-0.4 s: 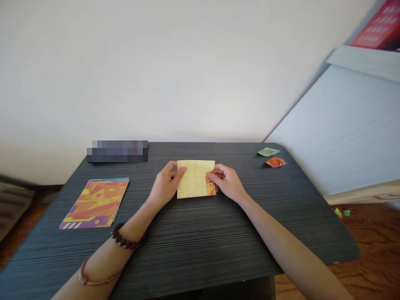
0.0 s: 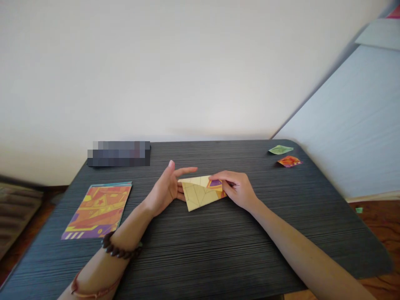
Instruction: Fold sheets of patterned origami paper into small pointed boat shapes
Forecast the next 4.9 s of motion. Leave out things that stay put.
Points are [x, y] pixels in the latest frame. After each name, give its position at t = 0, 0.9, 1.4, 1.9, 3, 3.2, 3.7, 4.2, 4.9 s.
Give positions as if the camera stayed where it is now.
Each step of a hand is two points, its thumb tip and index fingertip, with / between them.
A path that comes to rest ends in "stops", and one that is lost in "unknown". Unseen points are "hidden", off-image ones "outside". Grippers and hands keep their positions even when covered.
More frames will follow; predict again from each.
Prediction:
yellow patterned origami sheet: [202, 192] [199, 192] [198, 187] [199, 188] [199, 188] [200, 188] [209, 206] [210, 206] [194, 188]
left hand: [184, 167]/[197, 171] [191, 177]/[192, 175] [191, 178]/[194, 176] [192, 178]/[194, 177] [190, 177]/[196, 176] [191, 177]/[196, 177] [204, 188]/[204, 188] [202, 189]/[203, 191] [184, 173]/[184, 172]
right hand: [221, 180]/[210, 179] [213, 198]/[199, 187] [209, 186]/[207, 182] [209, 188]/[207, 183] [210, 187]/[208, 182] [210, 188]/[209, 184] [207, 190]/[207, 193] [207, 191]/[207, 195] [218, 189]/[217, 194]

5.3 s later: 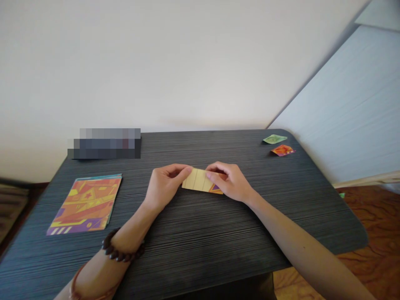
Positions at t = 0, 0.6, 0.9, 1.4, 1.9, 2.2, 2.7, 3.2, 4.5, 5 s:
yellow patterned origami sheet: [202, 181] [198, 194] [203, 187] [199, 192] [201, 191] [206, 186] [196, 191] [192, 190] [191, 183] [191, 182]
left hand: [189, 169]/[189, 170] [197, 184]/[198, 185] [186, 180]/[188, 181] [192, 183]/[195, 184] [189, 182]/[192, 185] [181, 180]/[183, 182] [192, 183]/[193, 186] [186, 179]/[187, 183] [189, 180]/[191, 174] [189, 180]/[191, 174]
right hand: [210, 173]/[206, 175] [203, 185]/[201, 187] [208, 181]/[207, 185] [206, 184]/[205, 187] [208, 182]/[208, 186] [214, 177]/[214, 183] [206, 178]/[206, 183] [214, 177]/[212, 181] [206, 184]/[194, 177] [206, 182]/[197, 177]

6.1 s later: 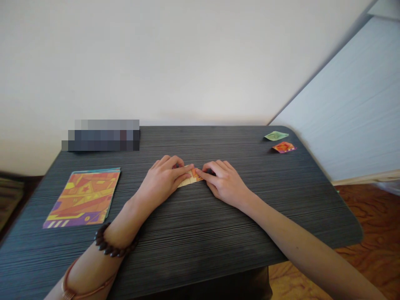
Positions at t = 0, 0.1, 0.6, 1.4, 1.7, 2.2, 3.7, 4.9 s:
yellow patterned origami sheet: [191, 178] [191, 178] [193, 177] [194, 178] [194, 176] [193, 180] [187, 194] [188, 195]
left hand: [189, 175]/[194, 167] [190, 175]/[194, 167] [193, 173]/[193, 167] [194, 173]/[191, 168] [194, 173]/[190, 169] [196, 174]/[194, 170] [187, 173]/[193, 178] [189, 181]/[193, 183]
right hand: [207, 178]/[195, 173] [207, 179]/[196, 174] [206, 179]/[196, 174] [205, 177]/[196, 171] [207, 177]/[200, 174] [202, 174]/[201, 173] [206, 183]/[209, 188] [209, 182]/[209, 187]

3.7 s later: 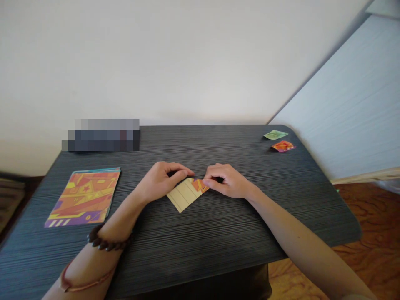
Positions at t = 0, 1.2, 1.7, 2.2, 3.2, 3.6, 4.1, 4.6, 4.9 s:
yellow patterned origami sheet: [187, 193] [188, 194] [199, 193] [190, 172] [197, 161] stops
left hand: [187, 172]/[193, 177] [189, 180]/[193, 182] [186, 177]/[195, 174] [186, 162]/[185, 164] [192, 178]/[198, 166] [193, 181]/[200, 169] [194, 181]/[201, 172] stops
right hand: [206, 182]/[208, 187] [208, 181]/[209, 185] [217, 178]/[220, 184] [205, 180]/[206, 164] [207, 167]/[210, 168] stops

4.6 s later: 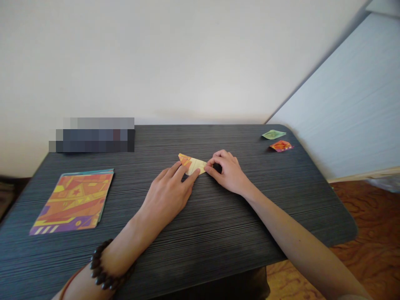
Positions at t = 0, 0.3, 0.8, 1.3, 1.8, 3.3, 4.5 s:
left hand: [191, 182]/[199, 172] [191, 182]/[200, 172] [193, 182]/[199, 173] [192, 185]/[201, 174] [193, 185]/[200, 174] [192, 187]/[196, 179] [193, 187]/[196, 181]
right hand: [205, 168]/[208, 168] [205, 167]/[208, 168] [205, 168]/[209, 167] [206, 168]/[209, 167] [211, 169]/[210, 165] [203, 174]/[210, 166] [216, 167]/[215, 162]

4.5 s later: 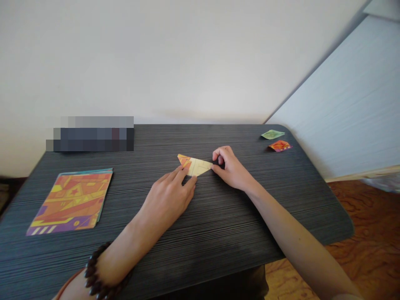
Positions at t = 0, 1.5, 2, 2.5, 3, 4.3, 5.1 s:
yellow patterned origami sheet: [195, 166] [196, 174] [197, 175] [198, 176] [200, 175] [195, 179] [194, 181]
left hand: [192, 186]/[196, 181] [187, 173]/[191, 171] [190, 178]/[190, 177] [192, 178]/[189, 180] [193, 178]/[190, 179] [192, 172]/[193, 173] [191, 178]/[193, 176]
right hand: [216, 167]/[214, 162] [204, 172]/[198, 169] [205, 174]/[200, 173] [203, 169]/[202, 168] [218, 167]/[207, 162] [203, 174]/[202, 173] [198, 178]/[198, 179]

